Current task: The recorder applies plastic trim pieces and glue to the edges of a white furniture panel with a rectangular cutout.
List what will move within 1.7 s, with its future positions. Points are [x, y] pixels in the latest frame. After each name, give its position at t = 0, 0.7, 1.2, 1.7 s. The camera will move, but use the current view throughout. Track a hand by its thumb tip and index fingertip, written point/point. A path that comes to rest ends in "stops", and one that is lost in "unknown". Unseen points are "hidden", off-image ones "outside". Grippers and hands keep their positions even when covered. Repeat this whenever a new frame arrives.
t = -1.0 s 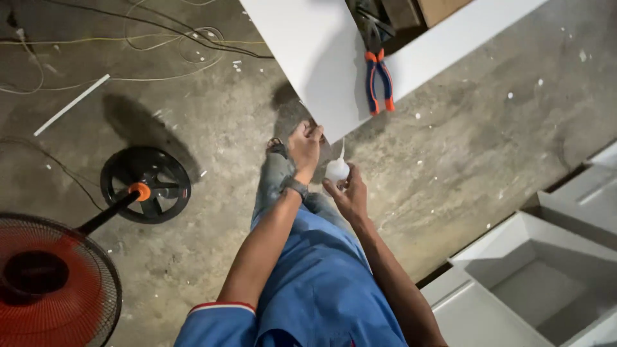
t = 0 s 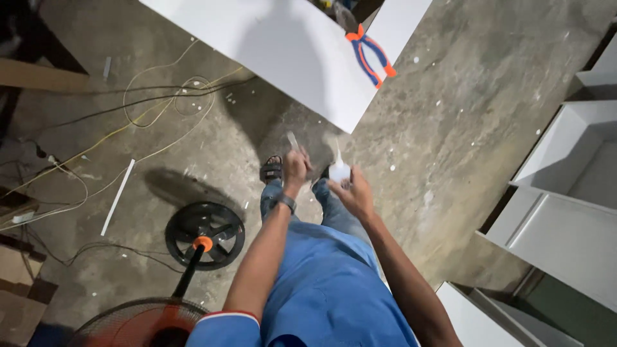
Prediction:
small white glue bottle: [339, 173] [334, 149] [341, 143] [343, 142]
short white plastic trim piece: [293, 142] [306, 102] stops
left hand: [302, 150]/[308, 161] [309, 110]/[308, 81] stops
right hand: [328, 183]/[344, 170] [324, 157]/[333, 147] [330, 153]/[344, 134] [334, 151]/[345, 136]

